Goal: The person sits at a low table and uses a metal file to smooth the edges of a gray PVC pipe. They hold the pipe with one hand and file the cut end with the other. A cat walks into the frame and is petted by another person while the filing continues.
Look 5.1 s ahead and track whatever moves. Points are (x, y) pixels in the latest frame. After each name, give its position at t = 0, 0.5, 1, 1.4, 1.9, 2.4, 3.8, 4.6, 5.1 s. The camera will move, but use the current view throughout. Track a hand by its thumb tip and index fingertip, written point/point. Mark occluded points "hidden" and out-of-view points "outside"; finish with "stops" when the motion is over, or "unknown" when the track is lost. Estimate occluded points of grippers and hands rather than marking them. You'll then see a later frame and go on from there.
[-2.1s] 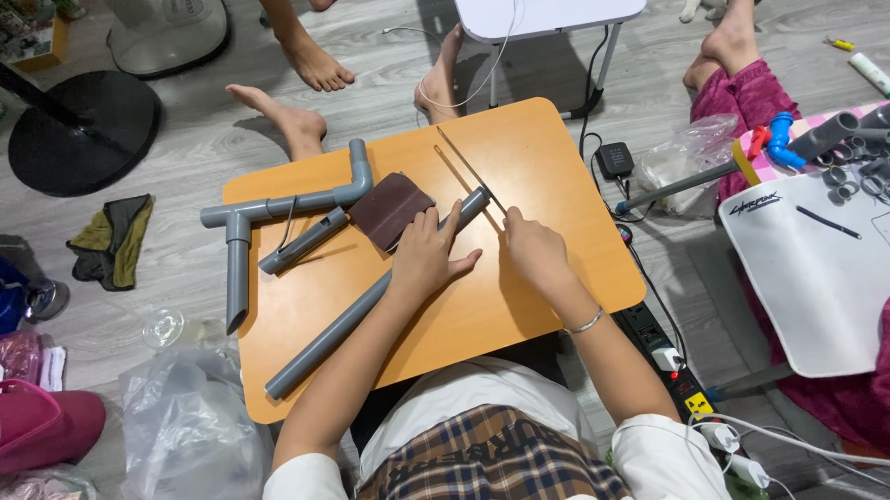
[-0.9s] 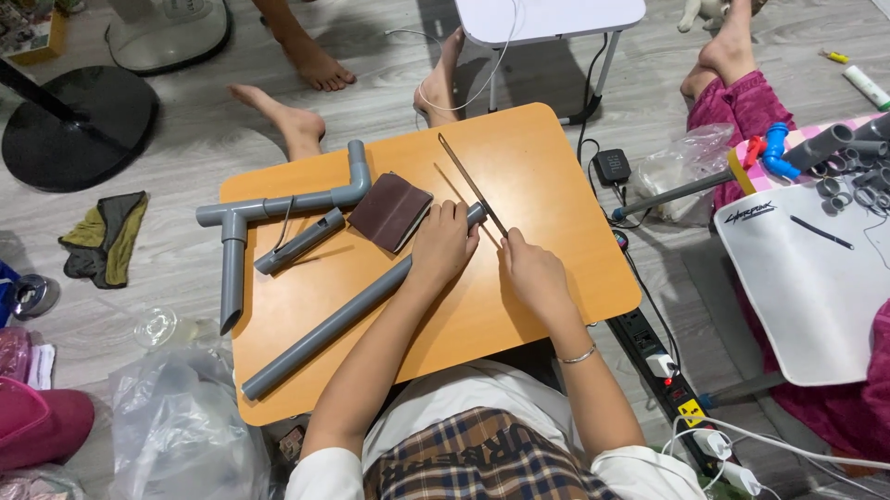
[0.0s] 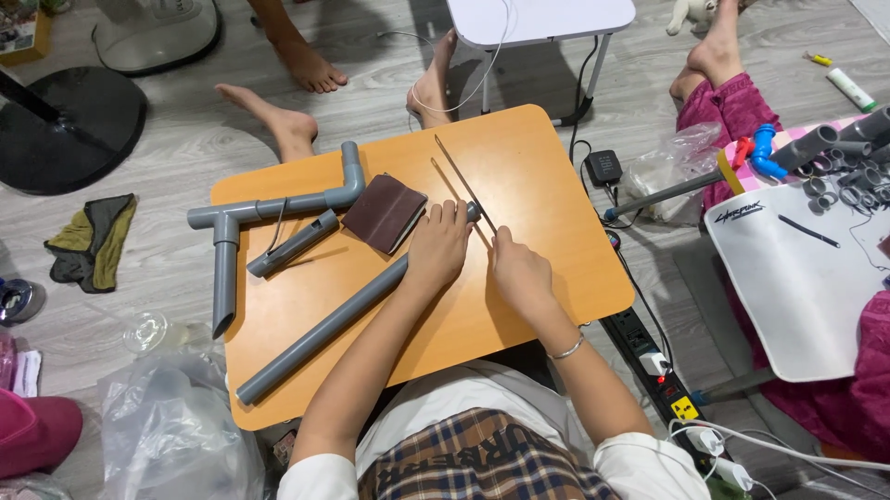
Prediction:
thin metal file blade: (467, 186) (465, 186) (467, 186) (466, 187) (465, 190) (466, 188) (452, 197) (457, 198) (461, 199)
left hand: (471, 226)/(458, 204) (471, 220)/(451, 191) (469, 224)/(458, 202) (467, 227)/(457, 207) (465, 230)/(459, 208) (465, 236)/(454, 218) (466, 234)/(458, 215) (443, 227)/(443, 220) (435, 217)/(440, 221)
right hand: (496, 241)/(501, 251) (496, 238)/(502, 249) (495, 241)/(501, 251) (495, 242)/(502, 253) (492, 249)/(499, 257) (490, 248)/(502, 258) (481, 265)/(487, 266) stops

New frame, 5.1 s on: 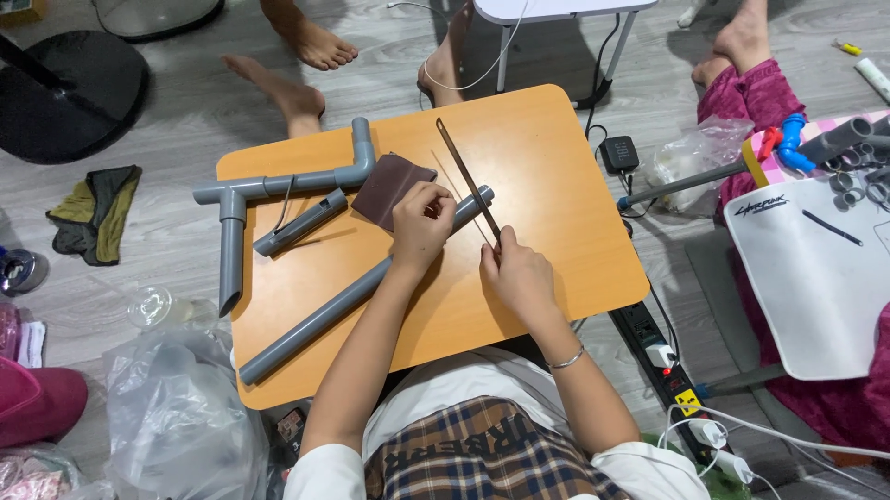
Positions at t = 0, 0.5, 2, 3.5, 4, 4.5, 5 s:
thin metal file blade: (470, 182) (465, 180) (454, 171) (462, 174) (471, 191) (477, 200) (477, 201)
left hand: (443, 200)/(449, 204) (466, 220)/(458, 205) (472, 223)/(460, 209) stops
right hand: (484, 248)/(500, 254) (492, 240)/(502, 251) (485, 230)/(492, 239) (492, 234)/(499, 245) (499, 250)/(508, 261) (506, 259)/(514, 274) (508, 260)/(514, 274)

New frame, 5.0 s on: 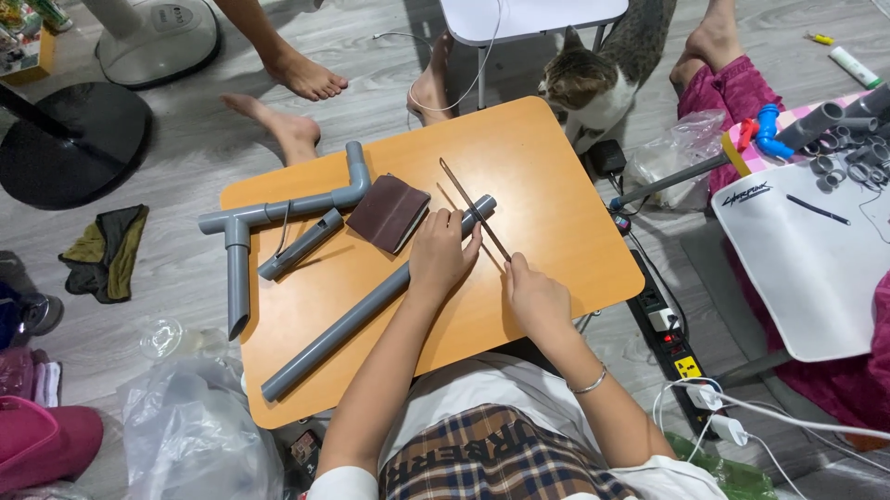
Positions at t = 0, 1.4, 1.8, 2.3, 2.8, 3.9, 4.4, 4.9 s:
left hand: (477, 227)/(460, 217) (495, 243)/(460, 215) (439, 225)/(450, 245) (418, 214)/(418, 239) (419, 219)/(409, 238) unknown

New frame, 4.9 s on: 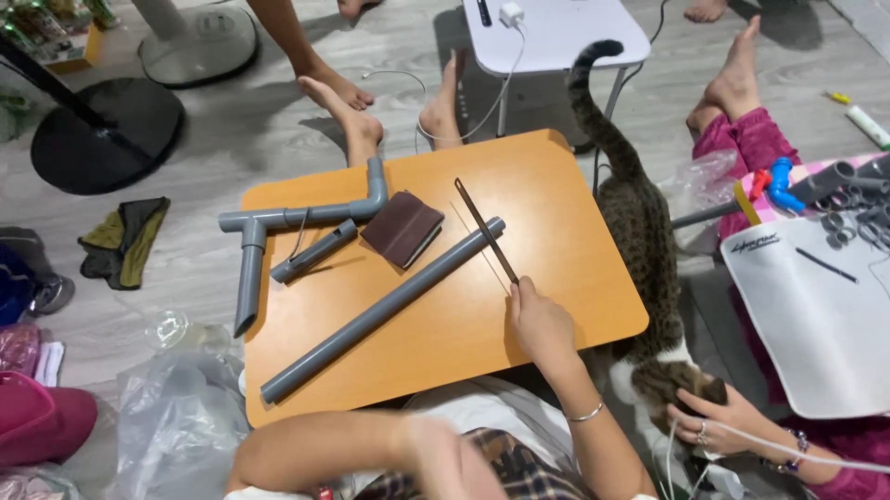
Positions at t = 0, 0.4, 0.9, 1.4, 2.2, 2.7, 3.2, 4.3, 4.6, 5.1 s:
thin metal file blade: (487, 231) (489, 225) (499, 243) (482, 215) (490, 244) (478, 225) stops
left hand: (488, 496)/outside (477, 249)/(468, 228) stops
right hand: (514, 290)/(526, 299) (512, 281)/(520, 294) (526, 304)/(532, 316) (510, 270)/(517, 282) (524, 299)/(530, 317) (508, 279)/(515, 291) stops

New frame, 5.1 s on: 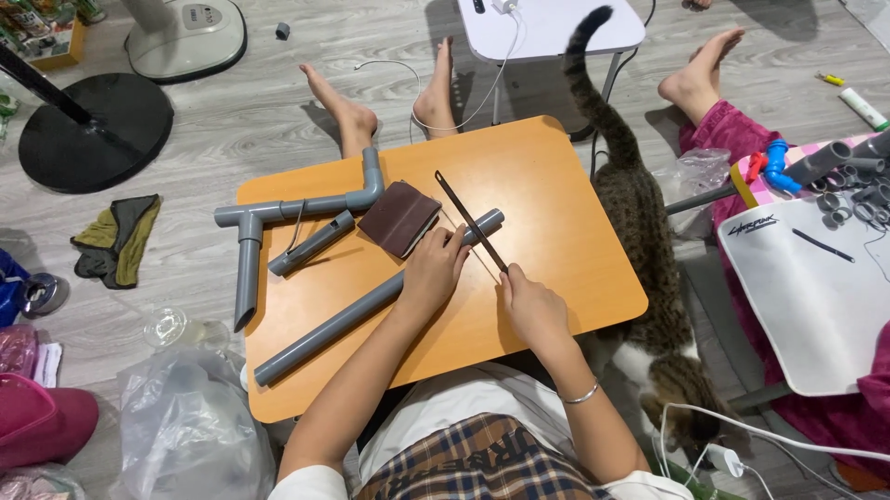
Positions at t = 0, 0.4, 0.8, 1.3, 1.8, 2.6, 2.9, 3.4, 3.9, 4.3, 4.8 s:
thin metal file blade: (473, 224) (482, 245) (464, 222) (462, 215) (474, 232) (458, 199) (469, 216) (469, 217) (469, 213) (481, 231) (468, 214)
right hand: (503, 276)/(510, 289) (516, 301)/(523, 311) (497, 275)/(504, 285) (491, 270)/(498, 280) (504, 288)/(511, 299) (483, 254)/(491, 265) (498, 271)/(507, 281) (498, 271)/(506, 279) (496, 268)/(504, 277) (511, 287)/(520, 295) (495, 271)/(504, 277)

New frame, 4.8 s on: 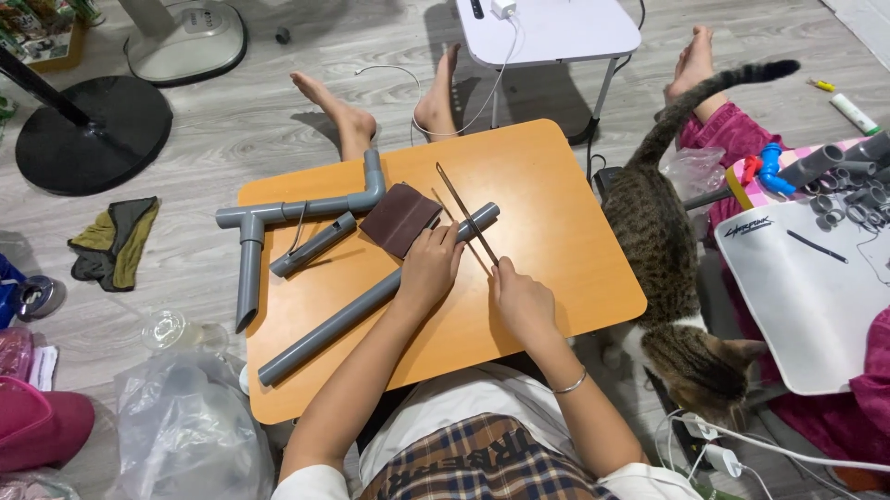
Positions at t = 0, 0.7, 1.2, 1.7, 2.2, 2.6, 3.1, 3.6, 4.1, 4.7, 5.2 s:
thin metal file blade: (467, 214) (469, 213) (484, 250) (466, 211) (467, 214) (469, 214) stops
right hand: (495, 270)/(503, 276) (499, 272)/(507, 281) (515, 319)/(516, 325) (495, 276)/(499, 277) (493, 276)/(500, 284) (489, 273)/(500, 289) (491, 271)/(501, 292) stops

